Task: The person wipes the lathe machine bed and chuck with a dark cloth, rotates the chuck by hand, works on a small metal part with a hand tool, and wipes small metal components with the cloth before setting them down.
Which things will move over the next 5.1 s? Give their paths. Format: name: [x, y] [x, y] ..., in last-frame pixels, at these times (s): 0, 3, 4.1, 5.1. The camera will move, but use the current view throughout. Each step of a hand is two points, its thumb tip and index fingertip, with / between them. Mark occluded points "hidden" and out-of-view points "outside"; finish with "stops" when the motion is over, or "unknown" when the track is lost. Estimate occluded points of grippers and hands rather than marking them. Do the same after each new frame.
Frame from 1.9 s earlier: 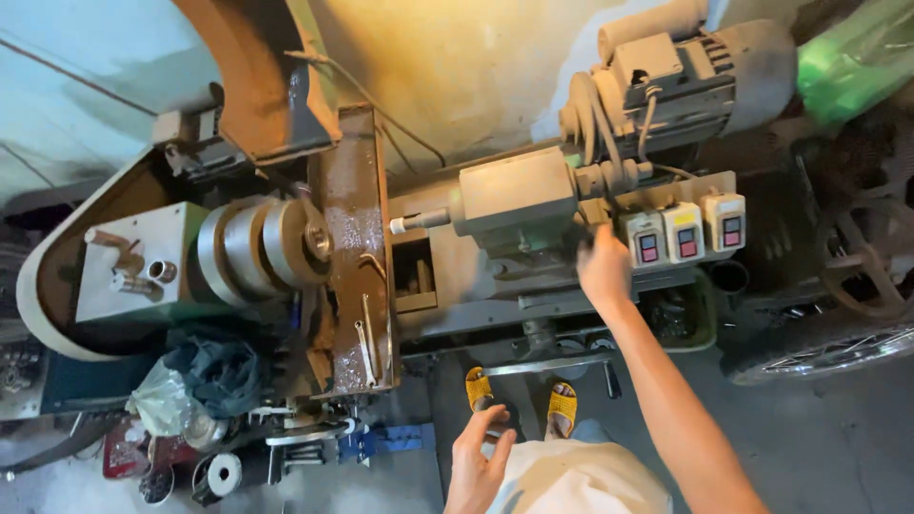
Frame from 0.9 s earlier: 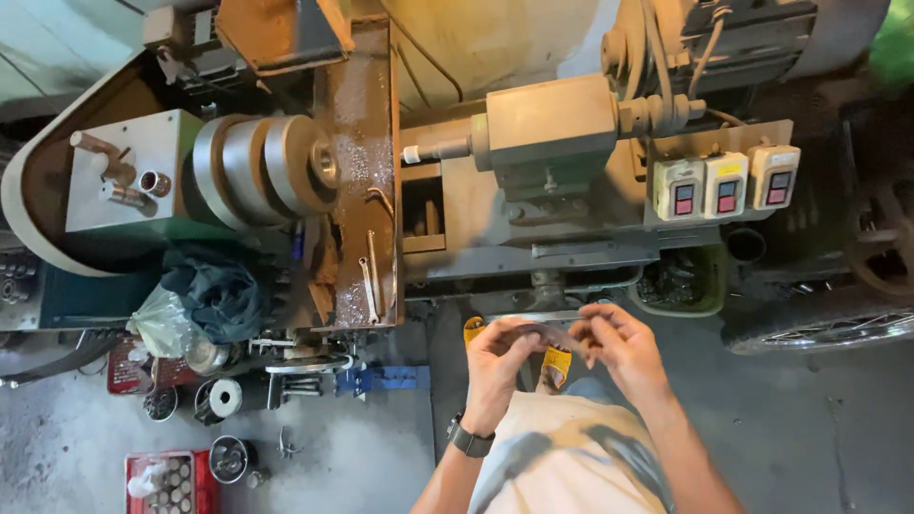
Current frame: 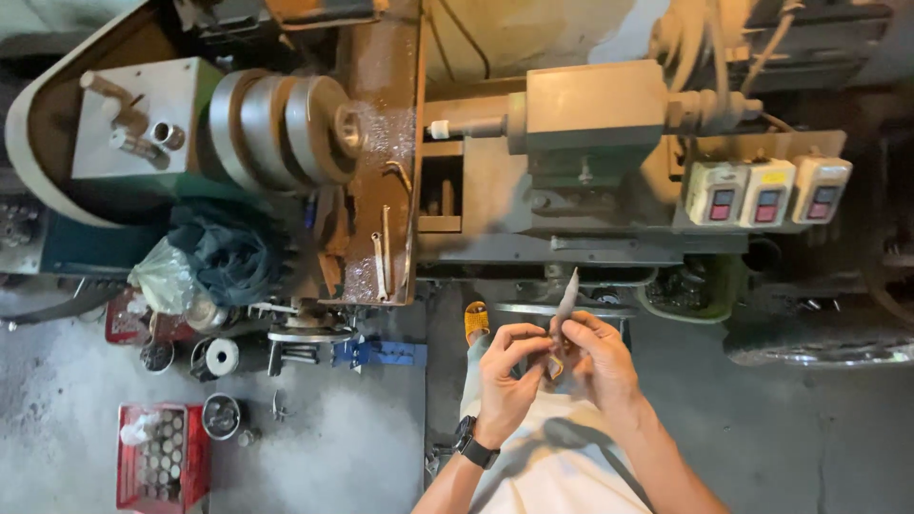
thin grey abrasive strip tool: [563, 317] [440, 264] [427, 182] [423, 170]
left hand: [542, 365]/[550, 345] [449, 452]/[464, 441] [196, 135]/[153, 99] [192, 117]/[152, 98]
right hand: [572, 329]/[568, 319] [442, 267]/[441, 265] [436, 185]/[429, 180] [421, 173]/[403, 163]

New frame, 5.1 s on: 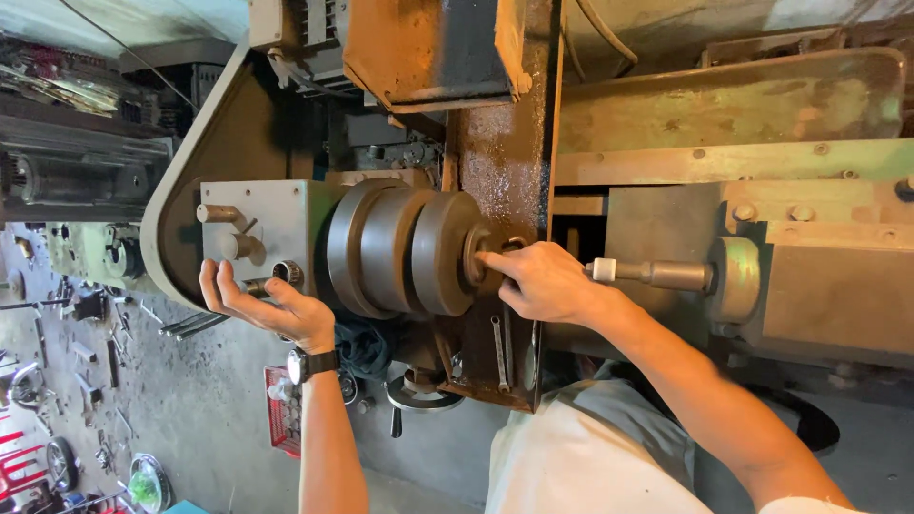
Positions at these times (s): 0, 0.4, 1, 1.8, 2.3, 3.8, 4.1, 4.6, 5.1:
left hand: [262, 277]/[220, 259] [261, 277]/[220, 258] [271, 274]/[228, 253] [272, 270]/[231, 252] [276, 265]/[231, 252] [279, 263]/[234, 253] [283, 261]/[235, 255] [282, 263]/[241, 260] [292, 265]/[246, 265]
right hand: [509, 280]/[487, 265] [507, 285]/[469, 260] [510, 285]/[475, 258] [508, 285]/[475, 256] [507, 286]/[475, 255] [510, 291]/[476, 260] [511, 290]/[481, 260] [511, 294]/[477, 262] [528, 291]/[494, 259]

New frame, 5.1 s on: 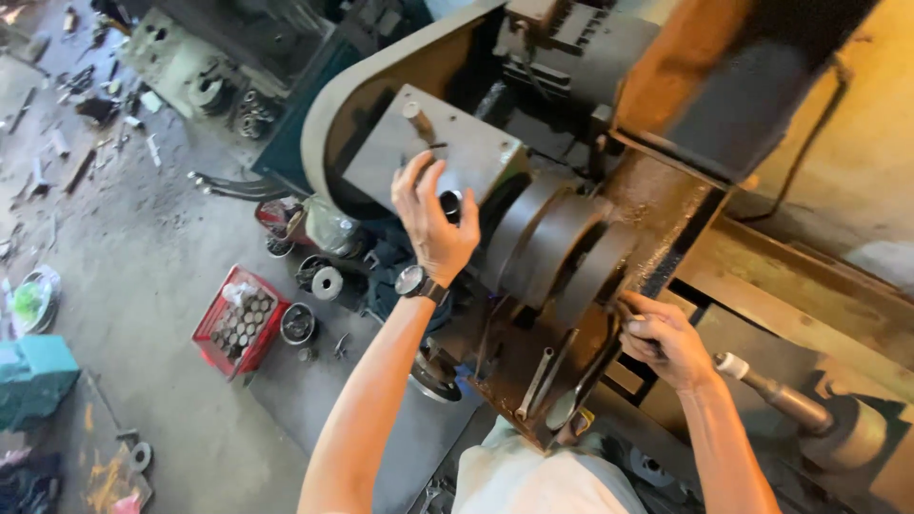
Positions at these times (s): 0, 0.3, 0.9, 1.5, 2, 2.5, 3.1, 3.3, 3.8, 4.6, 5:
right hand: [635, 329]/[619, 286] [641, 329]/[618, 308] [633, 328]/[618, 289] [629, 327]/[609, 283] stops

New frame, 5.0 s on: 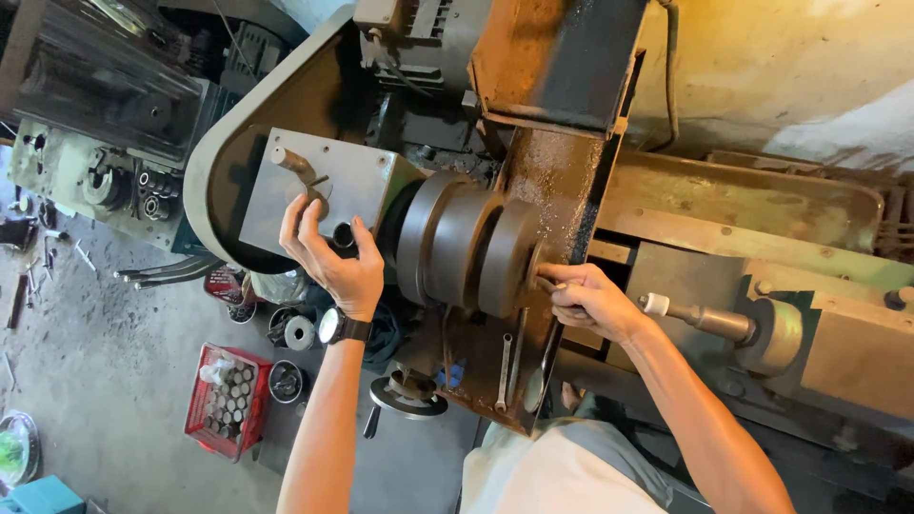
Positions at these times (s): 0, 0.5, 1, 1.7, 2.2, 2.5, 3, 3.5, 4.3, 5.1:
thin grey abrasive strip tool: [550, 286] [547, 285] [546, 283] [550, 285] [587, 292] [714, 378] hidden hidden hidden hidden
left hand: [352, 213]/[319, 199] [353, 212]/[320, 199] [353, 212]/[320, 198] [351, 210]/[319, 197] [346, 254]/[298, 254] [554, 418]/[561, 403] [645, 461]/[662, 441] [617, 439]/[626, 415] [570, 406]/[577, 392] [468, 384]/[479, 375]
right hand: [559, 301]/[530, 262] [557, 301]/[529, 261] [557, 300]/[528, 262] [557, 300]/[528, 261] [588, 336]/[585, 301] [717, 404]/[698, 398] outside/[910, 452] outside [713, 433]/[711, 417] [524, 316]/[538, 310]

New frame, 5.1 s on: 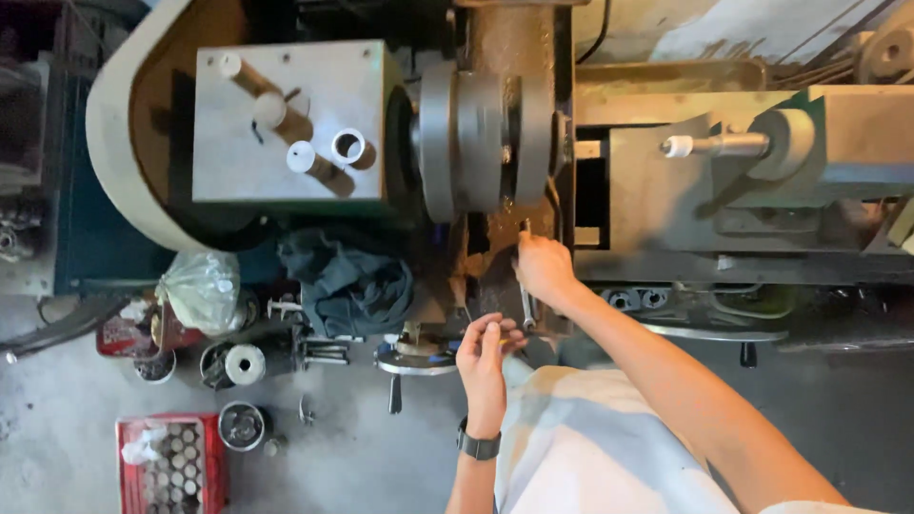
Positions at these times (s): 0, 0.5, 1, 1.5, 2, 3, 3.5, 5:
small silver wrench: [526, 303] [542, 329] [570, 316] [548, 326] [552, 327] [559, 319] [576, 259] [559, 217]
round steel lathe chuck: [486, 140] [486, 140] [486, 140] [486, 140] [486, 140] [486, 140] [486, 140] [452, 137]
left hand: [492, 328]/[500, 317] [493, 313]/[506, 309] [481, 284]/[482, 276] [479, 272]/[487, 263] [491, 270]/[496, 262] [482, 269]/[498, 260] [488, 262]/[494, 254] [426, 176]/[382, 156]
right hand: [518, 257]/[530, 247] [548, 329]/[543, 312] [558, 318]/[553, 310] [543, 354]/[528, 343] [551, 341]/[537, 330] [552, 341]/[540, 329] [570, 262]/[564, 241] [554, 234]/[551, 202]

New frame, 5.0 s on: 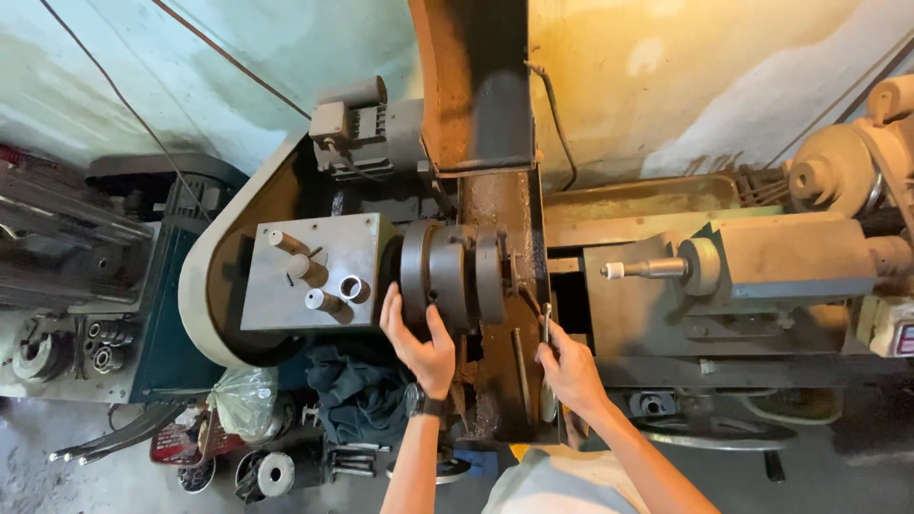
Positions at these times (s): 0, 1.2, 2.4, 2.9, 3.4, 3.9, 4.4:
small silver wrench: [546, 336] [528, 286] [533, 400] stops
left hand: [429, 305]/[395, 292] [517, 274]/[501, 263] stops
right hand: [545, 350]/[543, 321] [536, 313]/[533, 271] [529, 294]/[522, 296] [525, 295]/[523, 288] [531, 289]/[529, 283] [528, 292]/[527, 287] [525, 295]/[524, 290]

